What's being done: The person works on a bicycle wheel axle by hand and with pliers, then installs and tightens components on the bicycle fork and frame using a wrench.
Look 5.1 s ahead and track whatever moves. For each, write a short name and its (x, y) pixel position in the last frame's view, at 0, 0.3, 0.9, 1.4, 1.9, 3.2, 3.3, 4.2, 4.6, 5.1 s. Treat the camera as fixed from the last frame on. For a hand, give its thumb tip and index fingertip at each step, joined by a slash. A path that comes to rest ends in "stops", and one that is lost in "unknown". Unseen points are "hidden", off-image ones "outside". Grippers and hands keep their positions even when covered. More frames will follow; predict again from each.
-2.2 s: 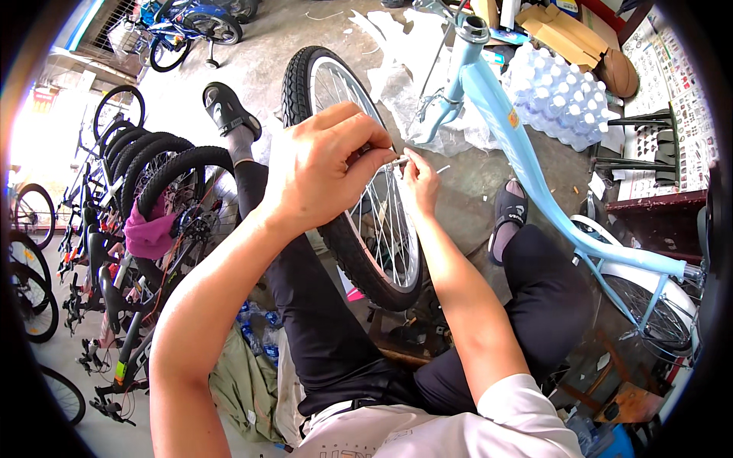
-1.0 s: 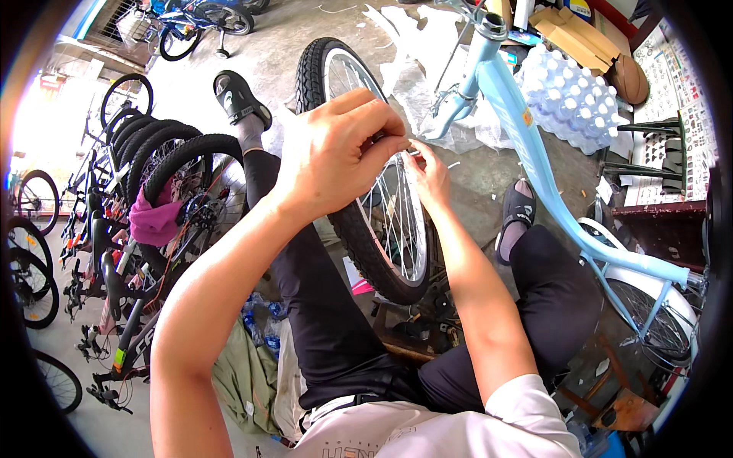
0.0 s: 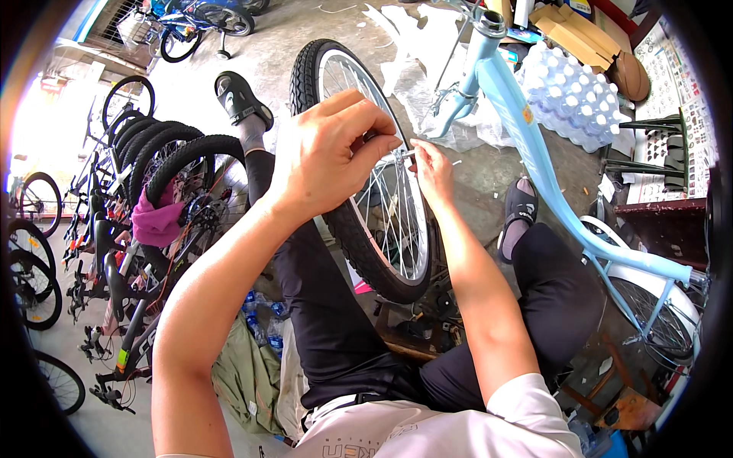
bicycle wheel with black tire and silver rim: (365, 172) (366, 172) (366, 171) (361, 180) (394, 193) (405, 175) (406, 175) (413, 161) stops
right hand: (415, 147)/(413, 141) (419, 156)/(413, 142) (417, 143)/(424, 123) (394, 131)/(377, 108) (435, 152)/(436, 143) (420, 143)/(421, 135) (421, 140)/(422, 134) (422, 142)/(425, 140) (420, 140)/(423, 140) (434, 143)/(436, 144)

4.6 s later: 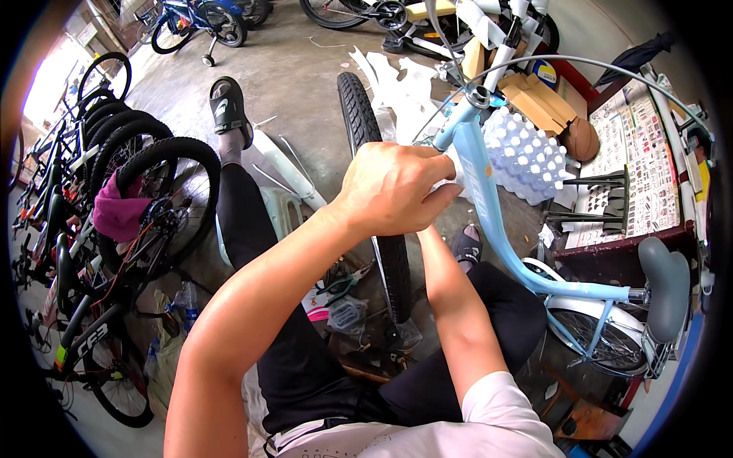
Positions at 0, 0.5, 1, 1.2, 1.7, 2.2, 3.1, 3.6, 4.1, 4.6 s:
bicycle wheel with black tire and silver rim: (378, 200) (374, 203) (371, 207) (373, 208) (362, 216) (361, 213) (356, 198) (361, 190) stops
left hand: (450, 190)/(442, 181) (438, 192)/(436, 181) (435, 197)/(431, 189) (441, 197)/(437, 189) (431, 183)/(433, 180) (431, 189)/(435, 186) (255, 295)/(296, 217) (226, 369)/(258, 304) (171, 428)/(172, 391) (172, 440)/(187, 411)

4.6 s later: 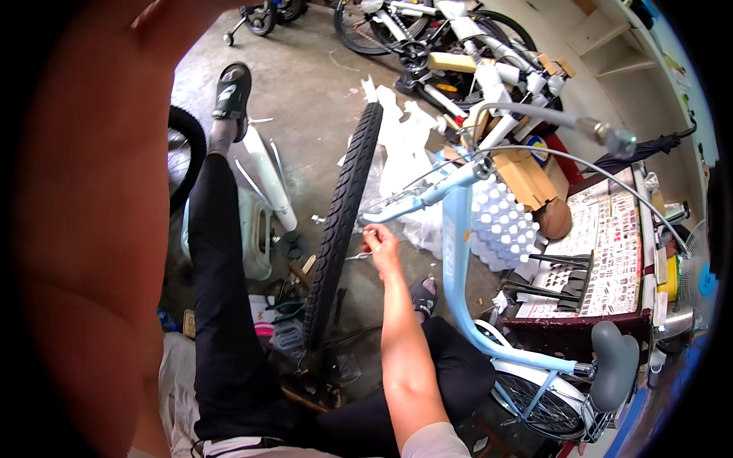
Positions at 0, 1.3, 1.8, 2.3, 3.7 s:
bicycle wheel with black tire and silver rim: (342, 224) (364, 235) (358, 230) (364, 231) (330, 225)
left hand: outside (298, 125)/(342, 128) (355, 243)/(444, 211) (361, 245)/(463, 224) (317, 232)/(318, 226)

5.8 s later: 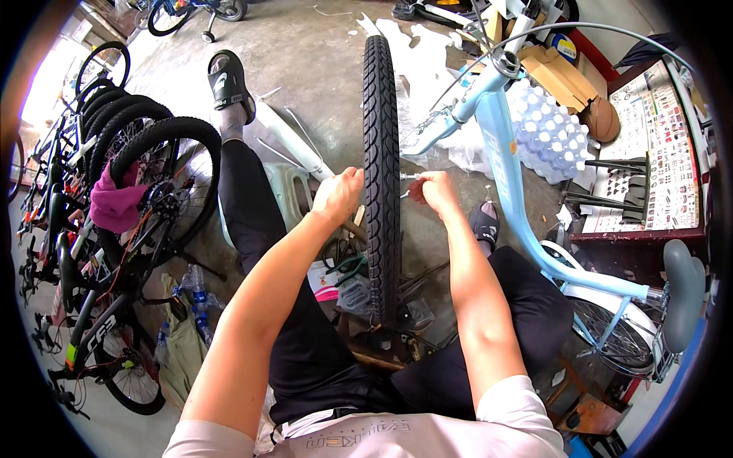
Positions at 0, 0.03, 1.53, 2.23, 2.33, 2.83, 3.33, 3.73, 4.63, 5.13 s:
bicycle wheel with black tire and silver rim: (381, 180) (380, 180) (370, 177) (370, 177) (365, 176) (369, 175) (364, 174) (375, 177) (378, 158) (372, 164)
left hand: (355, 190)/(357, 186) (354, 189)/(357, 185) (356, 189)/(356, 178) (351, 187)/(352, 176) (349, 189)/(352, 174) (353, 184)/(353, 177) (356, 188)/(356, 178) (355, 184)/(354, 181) (388, 131)/(391, 134) (391, 159)/(389, 149)
right hand: (426, 183)/(411, 183) (425, 187)/(410, 187) (426, 175)/(413, 170) (408, 163)/(407, 184) (410, 161)/(410, 186) (411, 164)/(411, 178) (410, 159)/(412, 183) (421, 155)/(418, 185) (496, 135)/(506, 152) (486, 144)/(496, 156)

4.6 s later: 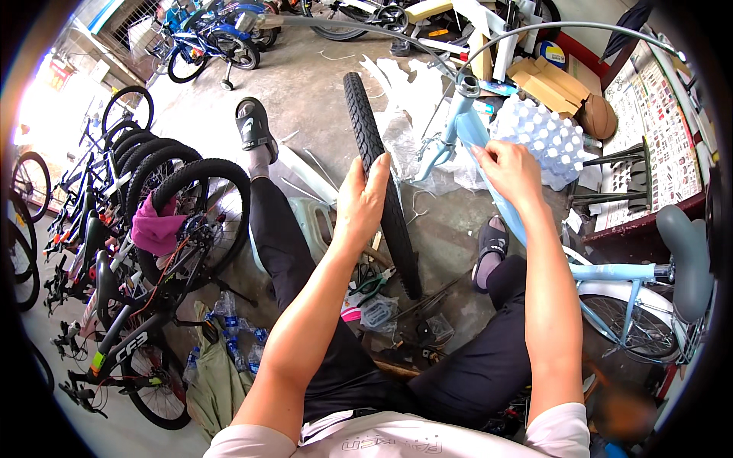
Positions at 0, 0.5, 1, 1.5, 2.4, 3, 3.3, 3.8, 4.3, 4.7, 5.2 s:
bicycle wheel with black tire and silver rim: (384, 185) (379, 191) (357, 190) (262, 172) (208, 302) (198, 290) (199, 278) stops
left hand: (380, 159)/(386, 162) (382, 180)/(384, 173) (316, 163)/(336, 165) (173, 50)/(198, 68) (171, 290)/(169, 281) (161, 277)/(139, 262) (197, 275)/(180, 254) (331, 278)/(329, 255) (363, 296)/(358, 290) (403, 306)/(403, 298) (411, 301)/(411, 296)
right hand: (475, 149)/(489, 163) (467, 158)/(480, 168) (463, 159)/(475, 167) (462, 154)/(477, 161) (468, 168)/(483, 172) (448, 180)/(461, 179) (449, 183)/(461, 181) (474, 167)/(486, 169) (474, 157)/(488, 160) (487, 181)/(490, 184) (492, 188)/(499, 187)

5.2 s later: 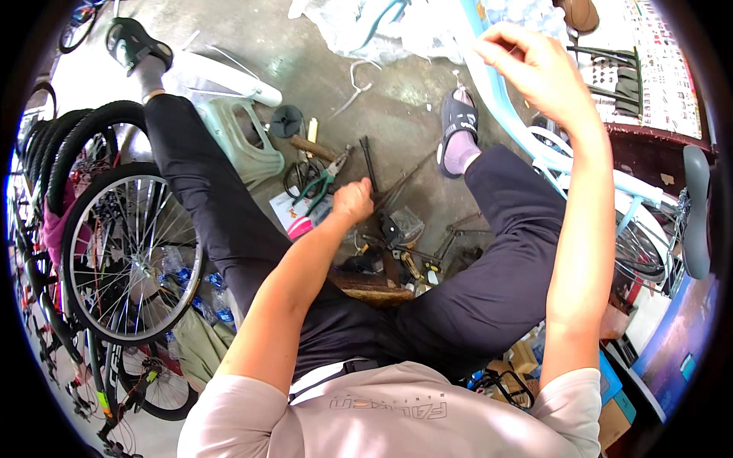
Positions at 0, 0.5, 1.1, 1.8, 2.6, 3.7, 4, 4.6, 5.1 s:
small dark wrench: hidden hidden hidden (451, 240) (413, 95) (367, 56) (369, 52) (367, 56) (362, 64)
left hand: (367, 198)/(366, 191) (385, 236)/(387, 209) (251, 286)/(255, 274) (255, 139)/(260, 114) (379, 11)/outside (368, 42)/(369, 27) (371, 42)/(369, 24) (373, 43)/(371, 24) (366, 46)/(359, 25)
right hand: (481, 50)/(486, 51) (419, 238)/(408, 201) (506, 264)/(503, 265) (433, 243)/(432, 243) (406, 100)/(398, 106) (355, 61)/(368, 58) (352, 71)/(390, 50) (354, 67)/(387, 42) (348, 88)/(352, 70)

